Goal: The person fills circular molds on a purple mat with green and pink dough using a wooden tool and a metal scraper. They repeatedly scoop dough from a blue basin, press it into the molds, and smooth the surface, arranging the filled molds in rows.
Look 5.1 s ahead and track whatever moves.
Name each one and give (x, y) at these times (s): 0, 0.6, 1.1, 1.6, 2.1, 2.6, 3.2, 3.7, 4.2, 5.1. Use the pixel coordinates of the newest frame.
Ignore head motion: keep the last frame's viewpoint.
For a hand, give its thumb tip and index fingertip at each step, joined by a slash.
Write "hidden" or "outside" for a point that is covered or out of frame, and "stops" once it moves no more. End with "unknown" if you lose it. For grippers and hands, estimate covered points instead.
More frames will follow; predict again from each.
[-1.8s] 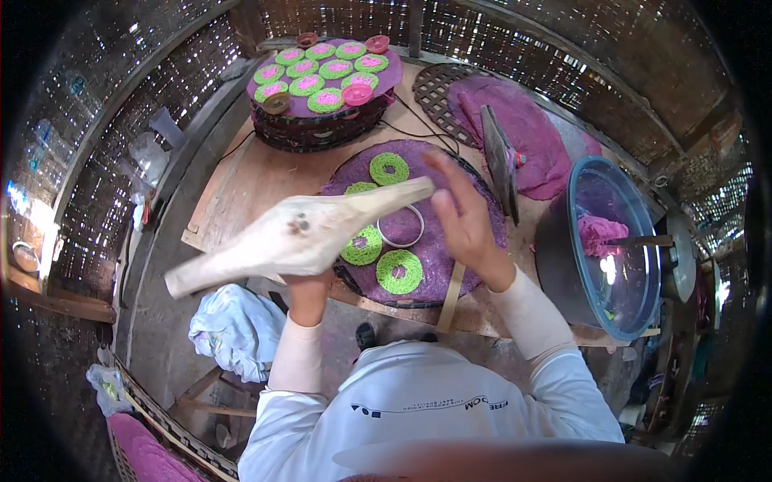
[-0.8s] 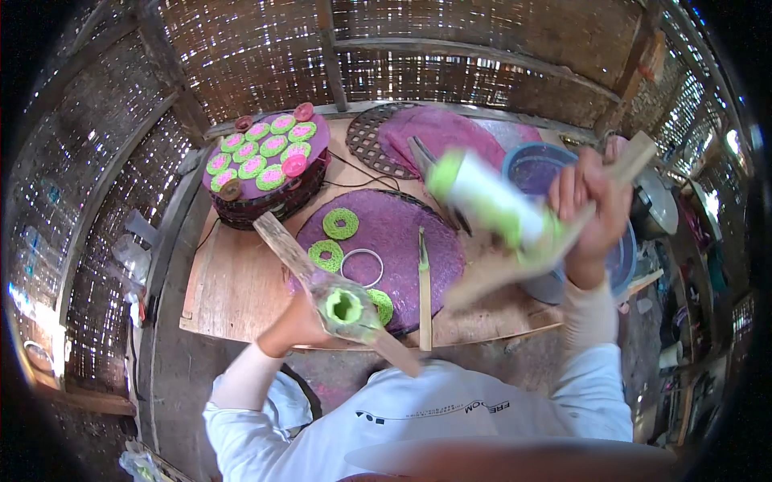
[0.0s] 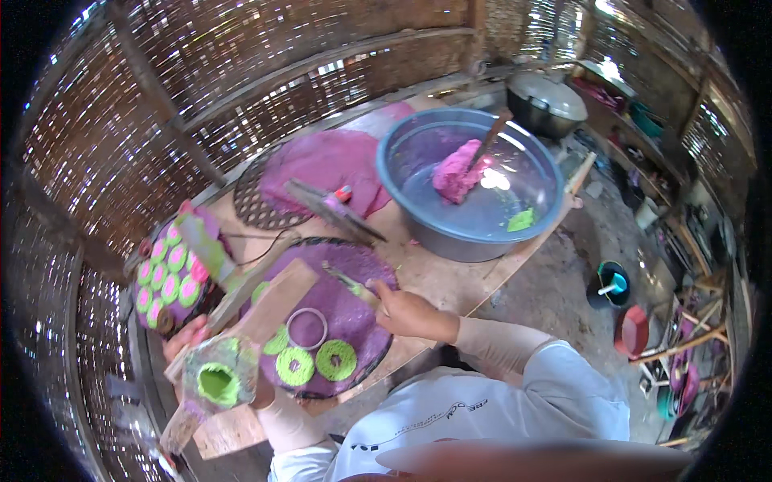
wooden press plunger with white piston: (229, 289) (323, 187) (380, 178) (380, 179) (376, 156) (340, 167) (290, 169) (295, 170) (330, 204) (388, 256)
wooden-handled brass press barrel: (221, 376) (316, 260) (442, 236) (443, 235) (420, 204) (395, 196) (319, 197) (328, 176) (225, 236) (287, 319)
long spatula with green dough: (368, 295) (545, 183) (546, 209) (529, 228) (538, 193) (475, 165) (449, 175) (450, 228) (539, 201) (531, 218)
left hand: (204, 340)/(189, 336) (325, 225)/(306, 225) (412, 216)/(396, 216) (423, 218)/(407, 217) (404, 183)/(384, 184) (395, 182)/(385, 173) (323, 190)/(303, 176) (347, 178)/(317, 166) (257, 230)/(245, 209) (321, 320)/(296, 301)
right hand: (383, 315)/(378, 285) (550, 184)/(549, 180) (553, 208)/(555, 208) (532, 228)/(535, 227) (553, 187)/(551, 187) (467, 176)/(458, 172) (462, 191)/(459, 182) (465, 238)/(456, 228) (538, 192)/(539, 191) (391, 263)/(378, 208)

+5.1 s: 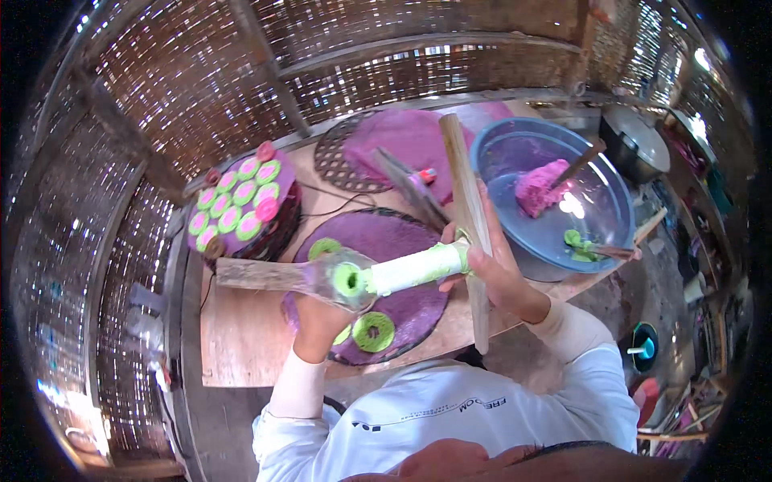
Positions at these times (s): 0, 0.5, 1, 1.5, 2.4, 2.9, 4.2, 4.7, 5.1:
wooden press plunger with white piston: (464, 247) (356, 278) (360, 247) (332, 245) (354, 262) (342, 258) (241, 272) (252, 263) (329, 194)
wooden-handled brass press barrel: (344, 280) (346, 318) (349, 275) (323, 271) (341, 287) (327, 277) (256, 297) (267, 287) (315, 222)
white ring mold: (352, 293) (352, 293) (352, 293) (352, 293) (352, 293) (352, 293) (352, 295) (360, 255) (363, 260)
left hand: (377, 290)/(358, 265) (365, 331)/(354, 304) (368, 292)/(350, 263) (217, 265)/(242, 207) (264, 257)/(276, 250) (258, 242)/(269, 240) (282, 288)/(263, 276) (288, 286)/(271, 273) (335, 251)/(311, 202)
right hand: (468, 254)/(465, 198) (375, 339)/(355, 250) (383, 272)/(374, 277) (390, 246)/(398, 261) (384, 265)/(412, 273) (372, 269)/(403, 267) (360, 316)/(348, 272) (365, 271)/(359, 225) (349, 224)/(357, 238)

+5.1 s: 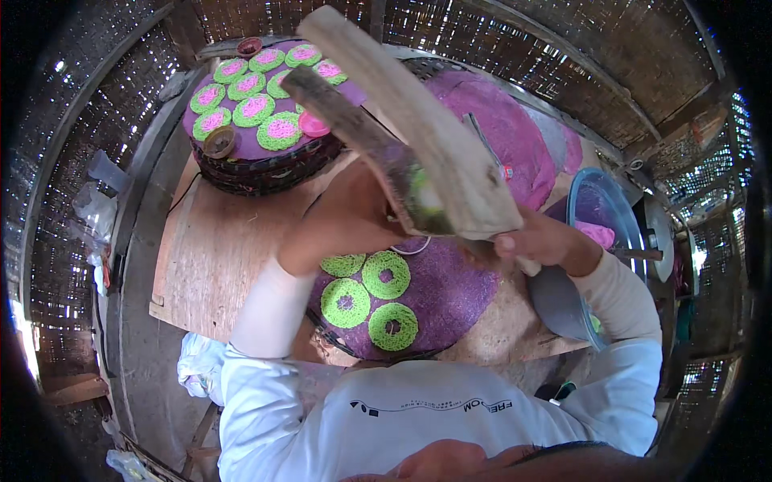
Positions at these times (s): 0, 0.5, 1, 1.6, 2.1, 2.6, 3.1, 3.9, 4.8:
wooden press plunger with white piston: (458, 169) (438, 191) (428, 207) (422, 195) (437, 201) (376, 183) (210, 225) (210, 216) (208, 218)
wooden-handled brass press barrel: (416, 193) (417, 210) (404, 223) (403, 215) (413, 222) (328, 232) (238, 242) (238, 232) (235, 235)
left hand: (415, 236)/(420, 159) (328, 110)/(350, 122) (332, 136)/(339, 153) (329, 123)/(332, 146) (324, 123)/(367, 119) (393, 247)/(382, 181) (250, 229)/(235, 217) (258, 223)/(248, 214) (257, 228)/(244, 217)
right hand: (494, 242)/(464, 244) (468, 219)/(466, 243) (454, 227)/(468, 250) (444, 218)/(468, 234) (463, 222)/(485, 240) (433, 204)/(416, 196) (397, 237)/(389, 222) (405, 236)/(397, 221) (409, 255)/(406, 196)

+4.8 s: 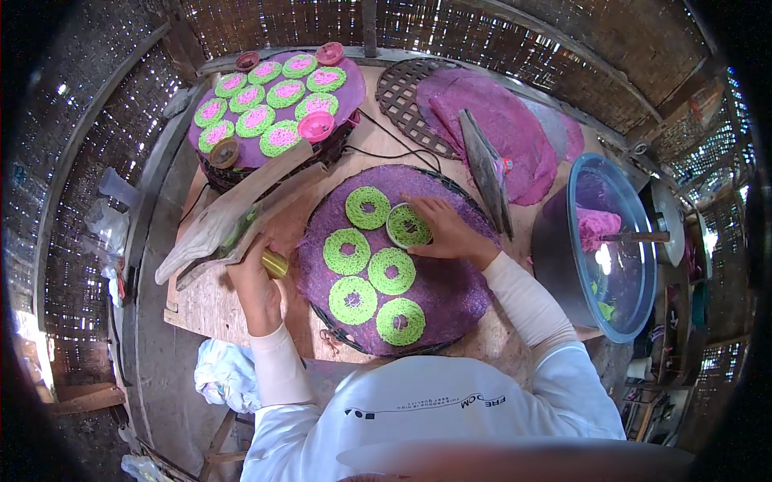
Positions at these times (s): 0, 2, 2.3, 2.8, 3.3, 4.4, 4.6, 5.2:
wooden press plunger with white piston: (217, 223) (483, 176) (511, 215) (481, 186) (515, 233) (348, 317) (349, 317) (359, 297)
wooden-handled brass press barrel: (244, 237) hidden (495, 223) (495, 229) (494, 235) (332, 335) (334, 337) hidden
white ring mold: (409, 225) (355, 318) stops
round tray with purple mat: (398, 258) (401, 268) (394, 284) (394, 284) (391, 281) (389, 272) stops
left hand: (264, 230)/(252, 221) (309, 291)/(294, 284) (255, 266)/(236, 259) (339, 368)/(350, 370) (286, 308)/(290, 312) (217, 291)/(238, 314) (223, 291)/(240, 313) (233, 275)/(252, 299)
right hand: (414, 250)/(407, 194) (473, 222)/(473, 204) (496, 264)/(498, 244) (475, 238)/(474, 218) (489, 290)/(489, 271) (383, 321)/(413, 312) (380, 324)/(417, 316) (389, 313)/(426, 289)

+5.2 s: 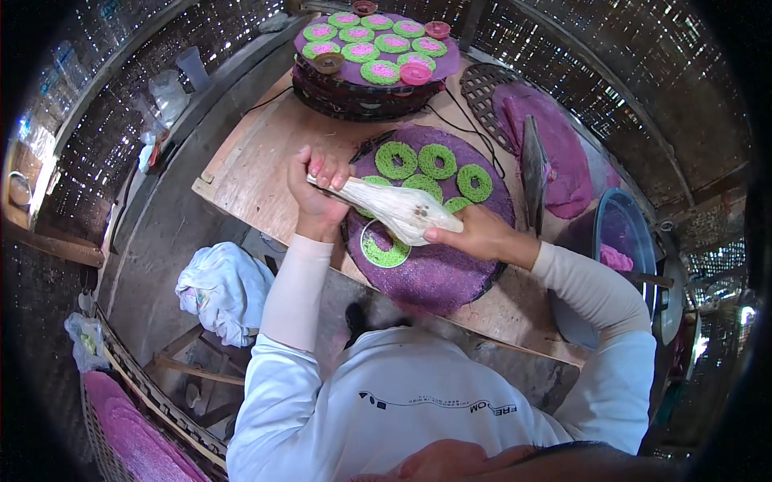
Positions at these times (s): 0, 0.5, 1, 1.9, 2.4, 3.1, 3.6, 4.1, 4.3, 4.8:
wooden press plunger with white piston: (408, 212) (418, 213) (437, 198) (519, 235) (678, 325) (674, 237) (620, 173) (599, 160) (588, 153) (555, 108)
wooden-handled brass press barrel: hidden hidden hidden (429, 216) (526, 269) (656, 265) (598, 208) (580, 210) (576, 218) (553, 142)
long spatula with green dough: hidden hidden hidden hidden hidden (602, 300) (657, 342) (659, 311) (662, 287) (671, 282)
left hand: (304, 147)/(310, 176) (391, 198)/(391, 193) (387, 240)/(382, 216) (454, 235)/(473, 206) (522, 304)/(540, 273) (670, 242)/(672, 222) (605, 205)/(612, 182) (593, 204)/(602, 191) (580, 204)/(596, 192) (568, 164)/(563, 136)
right hand: (428, 237)/(459, 240) (440, 242)/(454, 242) (454, 227)/(461, 227) (534, 162)/(552, 113) (720, 303)/(721, 301) (581, 267)/(568, 284) (639, 341)/(633, 332) (630, 309)/(617, 300) (623, 275)/(616, 267) (619, 284)/(630, 268)

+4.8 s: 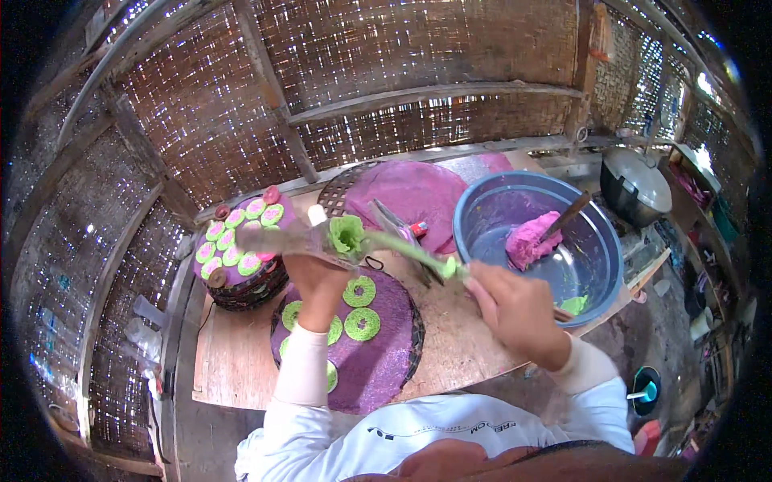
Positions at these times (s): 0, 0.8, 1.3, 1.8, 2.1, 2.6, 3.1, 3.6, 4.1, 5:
wooden press plunger with white piston: (318, 219) (358, 224) (335, 213) (361, 194) (332, 199) (381, 293) (375, 342) (304, 330) (287, 326) (315, 336)
wooden-handled brass press barrel: (338, 241) (387, 277) (356, 238) (374, 224) (254, 252) (292, 280) (267, 285) (266, 351) (292, 350) (301, 350)
long spatula with green dough: (456, 271) (459, 276) (471, 273) (498, 294) (613, 271) (603, 276) (597, 283) (597, 283) (597, 283) hidden
left hand: (364, 243)/(343, 229) (388, 253)/(380, 239) (367, 238)/(355, 226) (382, 226)/(360, 214) (291, 241)/(266, 224) (314, 285)/(299, 265) (278, 294)/(280, 267) (287, 361)/(272, 341) (305, 356)/(297, 337) (240, 305)/(249, 310)
right hand: (472, 290)/(470, 269) (454, 277)/(457, 285) (481, 292)/(484, 280) (509, 307)/(505, 292) (604, 274)/(606, 273) (563, 290)/(564, 283) (416, 304)/(345, 328) (293, 358)/(303, 276) (286, 360)/(293, 317) (350, 350)/(371, 358)

